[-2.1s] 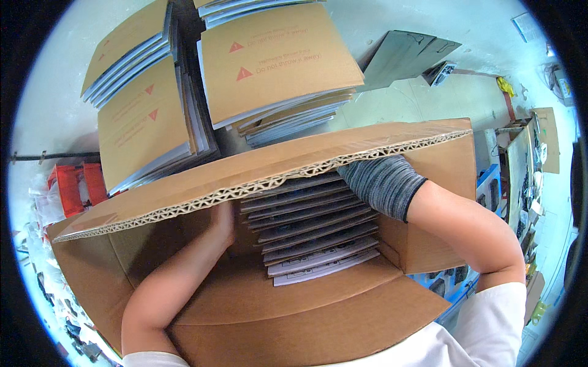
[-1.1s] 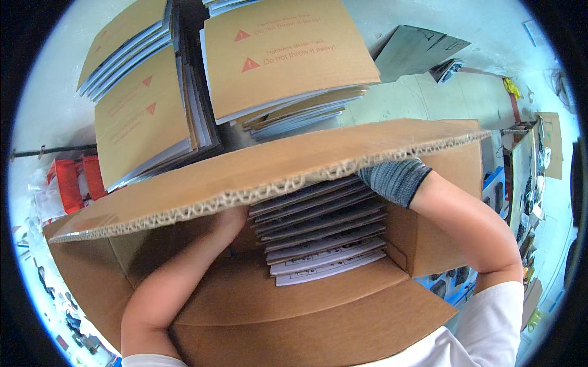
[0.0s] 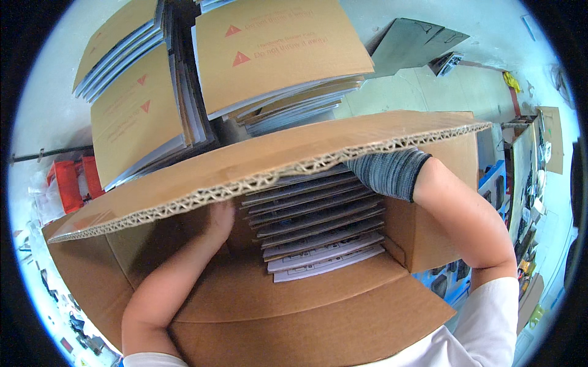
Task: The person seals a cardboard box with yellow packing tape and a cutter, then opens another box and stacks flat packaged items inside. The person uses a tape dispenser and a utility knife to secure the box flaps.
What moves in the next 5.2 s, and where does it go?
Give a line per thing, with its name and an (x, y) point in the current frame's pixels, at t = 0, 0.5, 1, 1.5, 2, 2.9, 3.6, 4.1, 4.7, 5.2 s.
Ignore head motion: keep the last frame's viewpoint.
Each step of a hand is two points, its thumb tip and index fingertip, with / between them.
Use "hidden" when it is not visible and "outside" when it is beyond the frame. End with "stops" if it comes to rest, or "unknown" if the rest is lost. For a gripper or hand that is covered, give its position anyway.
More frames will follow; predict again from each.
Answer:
left hand: (232, 184)/(226, 167) (224, 168)/(240, 169) (233, 206)/(233, 200) (280, 246)/(275, 228) (274, 245)/(282, 230) (298, 200)/(297, 180) (288, 264)/(298, 251) (271, 245)/(281, 231) (254, 211)/(247, 196) (296, 270)/(308, 257)
right hand: (343, 152)/(337, 145) (344, 168)/(334, 148) (347, 188)/(323, 141) (344, 177)/(312, 138) (346, 178)/(316, 156) (350, 218)/(320, 157) (350, 212)/(316, 153) (353, 224)/(318, 164) (353, 228)/(319, 158) (350, 230)/(315, 167)

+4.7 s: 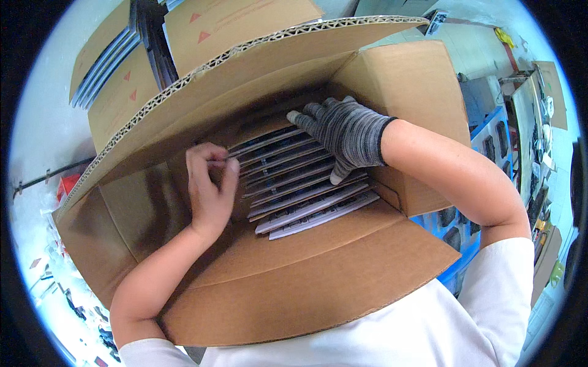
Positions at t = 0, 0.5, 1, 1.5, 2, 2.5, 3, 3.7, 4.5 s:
left hand: (238, 168)/(230, 156) (289, 224)/(298, 209) (275, 226)/(282, 214) (280, 229)/(284, 223) (282, 232)/(295, 216) (268, 237)/(273, 226) (239, 231)/(238, 228) (260, 214)/(267, 212) (242, 166)/(266, 167)
right hand: (341, 176)/(295, 111) (340, 179)/(292, 119) (338, 170)/(290, 111) (341, 192)/(295, 126) (339, 183)/(290, 118) (341, 186)/(294, 124) (312, 161)/(302, 122) (316, 137)/(311, 122) (319, 131)/(312, 120)

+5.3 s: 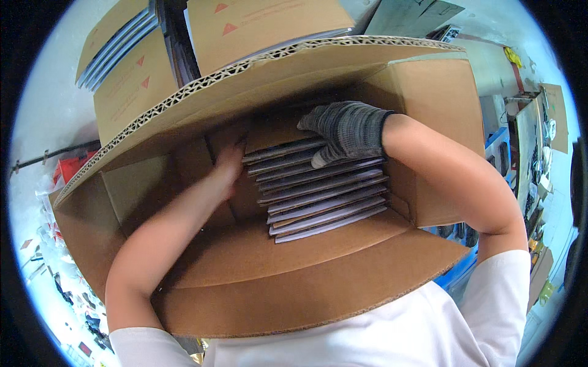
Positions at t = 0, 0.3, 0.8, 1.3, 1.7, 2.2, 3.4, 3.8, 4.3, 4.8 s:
left hand: (240, 141)/(247, 148) (238, 145)/(259, 148) (274, 189)/(259, 164) (282, 193)/(283, 172) (285, 191)/(285, 169) (279, 188)/(259, 179) (233, 164)/(237, 147) (298, 129)/(299, 127) (316, 132)/(319, 131) (323, 123)/(323, 109)
right hand: (318, 157)/(307, 125) (319, 141)/(308, 115) (323, 154)/(307, 124) (318, 124)/(305, 94) (325, 133)/(314, 106) (336, 157)/(318, 125) (343, 167)/(317, 129) (336, 172)/(315, 140) (339, 252)/(336, 238) (313, 54)/(262, 21)

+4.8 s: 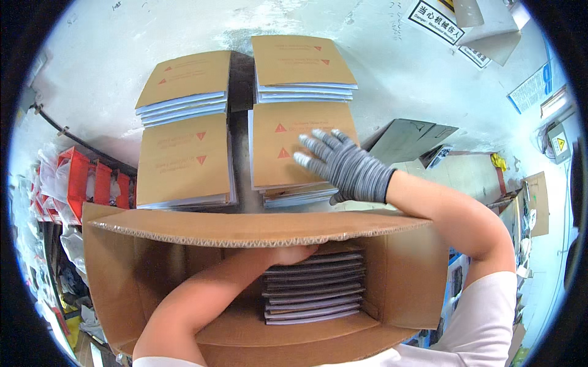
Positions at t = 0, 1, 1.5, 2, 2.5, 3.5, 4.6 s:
row of flat cardboard packs: (314, 287) (313, 294) (313, 298) (314, 286) (311, 299) (315, 284) (312, 288)
small bunch of flat cardboard packs: (303, 144) (300, 141) (300, 140) (368, 112) (399, 206) (304, 234) (316, 231)
left hand: (322, 239)/(323, 227) (321, 247)/(323, 233) (319, 246)/(321, 234) (321, 242)/(307, 243) (321, 253)/(315, 238) (317, 256)/(316, 249) (317, 244)/(308, 229)
right hand: (329, 187)/(301, 150) (322, 166)/(304, 150) (314, 163)/(298, 146) (422, 131)/(436, 70) (473, 326)/(518, 203) (346, 256)/(330, 227) (339, 276)/(325, 256)

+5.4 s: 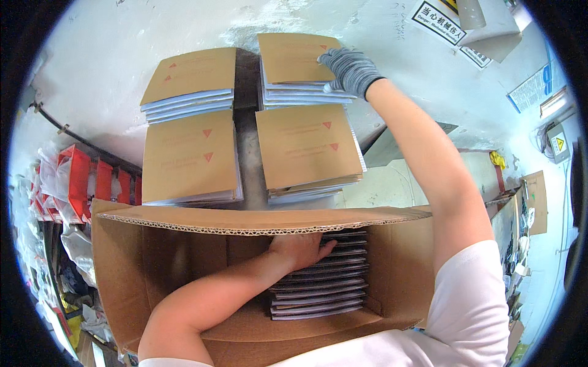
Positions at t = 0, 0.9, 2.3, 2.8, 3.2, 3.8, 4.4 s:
open cardboard box: (257, 280) (257, 280) (257, 280) (257, 280) (257, 280) (257, 280) (293, 276)
row of flat cardboard packs: (319, 280) (319, 279) (320, 279) (319, 279) (318, 279) (318, 267) (312, 261)
single flat cardboard pack: (300, 59) (306, 59) (323, 311) (295, 240) (311, 224) hidden hidden
left hand: (336, 242)/(323, 217) (337, 242)/(325, 216) (332, 241)/(318, 224) (326, 239)/(321, 227) (292, 252)/(299, 247) (257, 218)/(269, 220) (265, 220)/(279, 226)
right hand: (330, 85)/(322, 59) (267, 83)/(274, 60) (378, 286)/(354, 263) (310, 229)/(299, 210) (324, 229)/(329, 210) (355, 227)/(362, 219) (426, 205)/(427, 196)

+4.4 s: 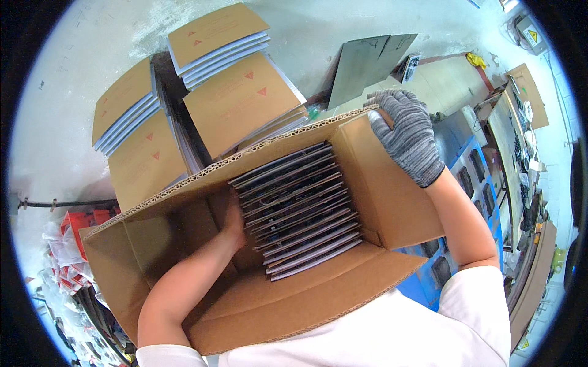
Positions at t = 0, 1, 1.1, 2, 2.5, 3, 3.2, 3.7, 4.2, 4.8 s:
open cardboard box: (257, 234) (235, 232) (234, 228) (266, 229) stops
left hand: (238, 191)/(255, 191) (271, 318)/(266, 301) (255, 322)/(251, 306) (192, 95)/(179, 120) (216, 113)/(207, 123) (213, 117)/(219, 130) (211, 114)/(220, 126) (212, 109)/(220, 121) stops
right hand: (379, 111)/(377, 101) (370, 306)/(347, 282) (369, 299)/(345, 277) (262, 56)/(288, 58) (266, 85)/(267, 97) (266, 84)/(266, 97) (263, 86)/(265, 96) (265, 81)/(264, 92) (269, 82)/(266, 95) (271, 77)/(267, 92)

